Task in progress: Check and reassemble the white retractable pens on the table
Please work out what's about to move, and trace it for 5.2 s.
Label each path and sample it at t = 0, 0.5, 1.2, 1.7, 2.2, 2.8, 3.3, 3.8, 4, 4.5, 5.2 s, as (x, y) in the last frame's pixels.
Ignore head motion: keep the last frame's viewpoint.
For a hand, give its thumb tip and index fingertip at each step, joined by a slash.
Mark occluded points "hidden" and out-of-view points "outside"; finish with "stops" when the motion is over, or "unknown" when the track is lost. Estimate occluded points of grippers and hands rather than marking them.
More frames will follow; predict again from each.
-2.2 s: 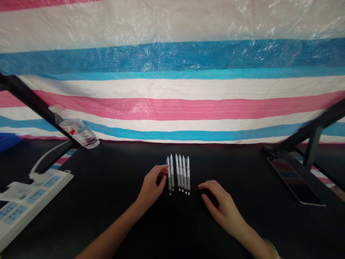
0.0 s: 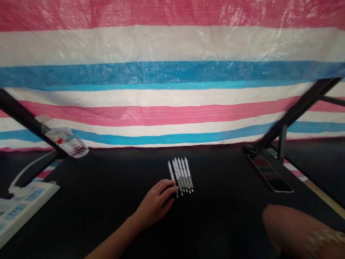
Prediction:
white pen with gray grip: (172, 178) (172, 179) (171, 179) (174, 178) (174, 177) (174, 187) (167, 182) (170, 189) (171, 192) stops
left hand: (171, 198)/(180, 189) (171, 199)/(180, 192) (172, 200)/(181, 190) (172, 199)/(181, 187) (164, 188)/(170, 181) (170, 185)/(166, 174) (170, 174)/(172, 172) (170, 177)/(174, 179) stops

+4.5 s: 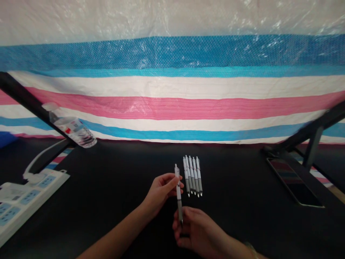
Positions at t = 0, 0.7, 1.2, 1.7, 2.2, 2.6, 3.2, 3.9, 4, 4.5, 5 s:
white pen with gray grip: (179, 193) (179, 195) (178, 195) (172, 185) (181, 201) (181, 199) (179, 195) stops
left hand: (181, 178)/(182, 180) (183, 180)/(183, 182) (180, 177)/(181, 178) (171, 167)/(171, 168) (185, 186)/(182, 189) (182, 185)/(182, 186) (180, 180)/(179, 182) (179, 178)/(178, 180) (179, 179)/(179, 181) (181, 178)/(176, 164) (180, 178)/(175, 166)
right hand: (183, 213)/(177, 219) (182, 218)/(177, 219) (181, 224)/(178, 224) (180, 231)/(181, 228) (181, 224)/(181, 222) (185, 209)/(173, 219) (182, 215)/(179, 221) (182, 217)/(182, 224) (181, 217)/(183, 226) (182, 215)/(173, 220) (185, 226)/(172, 220)

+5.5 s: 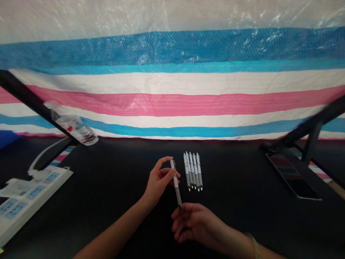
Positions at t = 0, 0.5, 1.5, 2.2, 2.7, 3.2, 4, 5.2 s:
white pen with gray grip: (176, 183) (174, 178) (179, 170) stops
white pen with gray grip: (187, 171) (187, 171) (187, 176) (187, 189) (179, 189) (180, 194) (177, 193) (176, 192)
left hand: (178, 169)/(173, 159) (176, 163)/(171, 154) (180, 178)/(178, 169) (177, 180)/(175, 182) (173, 175)/(175, 172) (179, 180)/(178, 182) (177, 176)/(176, 177) (175, 173)/(174, 174)
right hand: (189, 231)/(173, 219) (189, 237)/(176, 230) (189, 200)/(183, 200) (215, 191)/(216, 193) (187, 203)/(177, 212) (182, 219)/(184, 228) (183, 211)/(179, 217) (181, 217)/(178, 221)

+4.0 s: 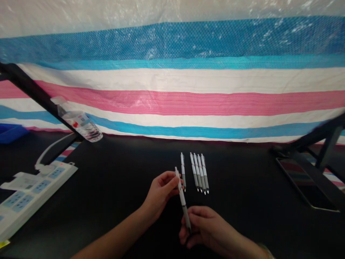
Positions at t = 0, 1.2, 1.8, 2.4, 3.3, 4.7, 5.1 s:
white pen with gray grip: (182, 196) (180, 194) (181, 194) (173, 184) (184, 197) (181, 193) (181, 193)
left hand: (182, 178)/(180, 178) (180, 175)/(178, 176) (178, 174)/(176, 175) (165, 163)/(165, 164) (182, 178)/(179, 179) (178, 176)/(176, 175) (178, 176)/(176, 175)
right hand: (187, 215)/(183, 221) (186, 221)/(182, 225) (186, 241)/(191, 229) (186, 246)/(191, 231) (186, 233)/(192, 226) (187, 215)/(188, 224) (187, 214)/(188, 226)

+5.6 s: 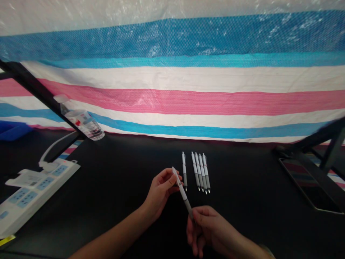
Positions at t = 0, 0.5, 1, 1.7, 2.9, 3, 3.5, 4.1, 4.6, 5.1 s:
white pen with gray grip: (183, 192) (183, 191) (183, 192) (181, 197) (179, 185) (179, 178) (182, 172) (186, 168) stops
white pen with gray grip: (196, 170) (196, 170) (196, 170) (196, 170) (196, 170) (196, 170) (196, 170) (197, 173) (209, 183) (191, 187)
left hand: (180, 175)/(178, 174) (180, 175)/(178, 175) (180, 174)/(179, 172) (183, 175)/(178, 168) (181, 165)/(176, 160) (183, 161)/(178, 155) (183, 165)/(179, 155) (189, 188)/(197, 184) (185, 181)/(187, 172) (184, 177)/(184, 181)
right hand: (190, 209)/(189, 228) (191, 206)/(188, 233) (193, 207)/(181, 219) (193, 210)/(179, 219) (192, 222)/(182, 223) (192, 223)/(181, 225) (195, 211)/(189, 212) (196, 195)/(189, 193) (220, 191)/(222, 192) (208, 189)/(207, 193)

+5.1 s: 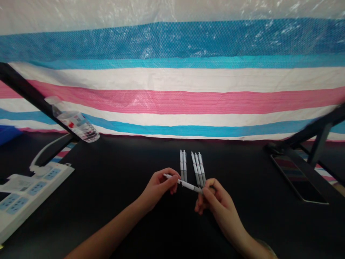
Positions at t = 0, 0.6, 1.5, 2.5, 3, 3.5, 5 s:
white pen with gray grip: (187, 185) (182, 187) (183, 195) (182, 194) (183, 195) (182, 195) (177, 187)
left hand: (180, 176)/(180, 180) (176, 175)/(177, 182) (178, 177)/(180, 187) (176, 174)/(179, 179) (176, 175)/(179, 180) (176, 175)/(180, 180) (169, 167)/(171, 171)
right hand: (203, 187)/(203, 191) (196, 201)/(189, 196) (191, 208)/(196, 225) (192, 208)/(186, 216) (192, 213)/(188, 217) (193, 213)/(188, 218) (192, 234)/(193, 224)

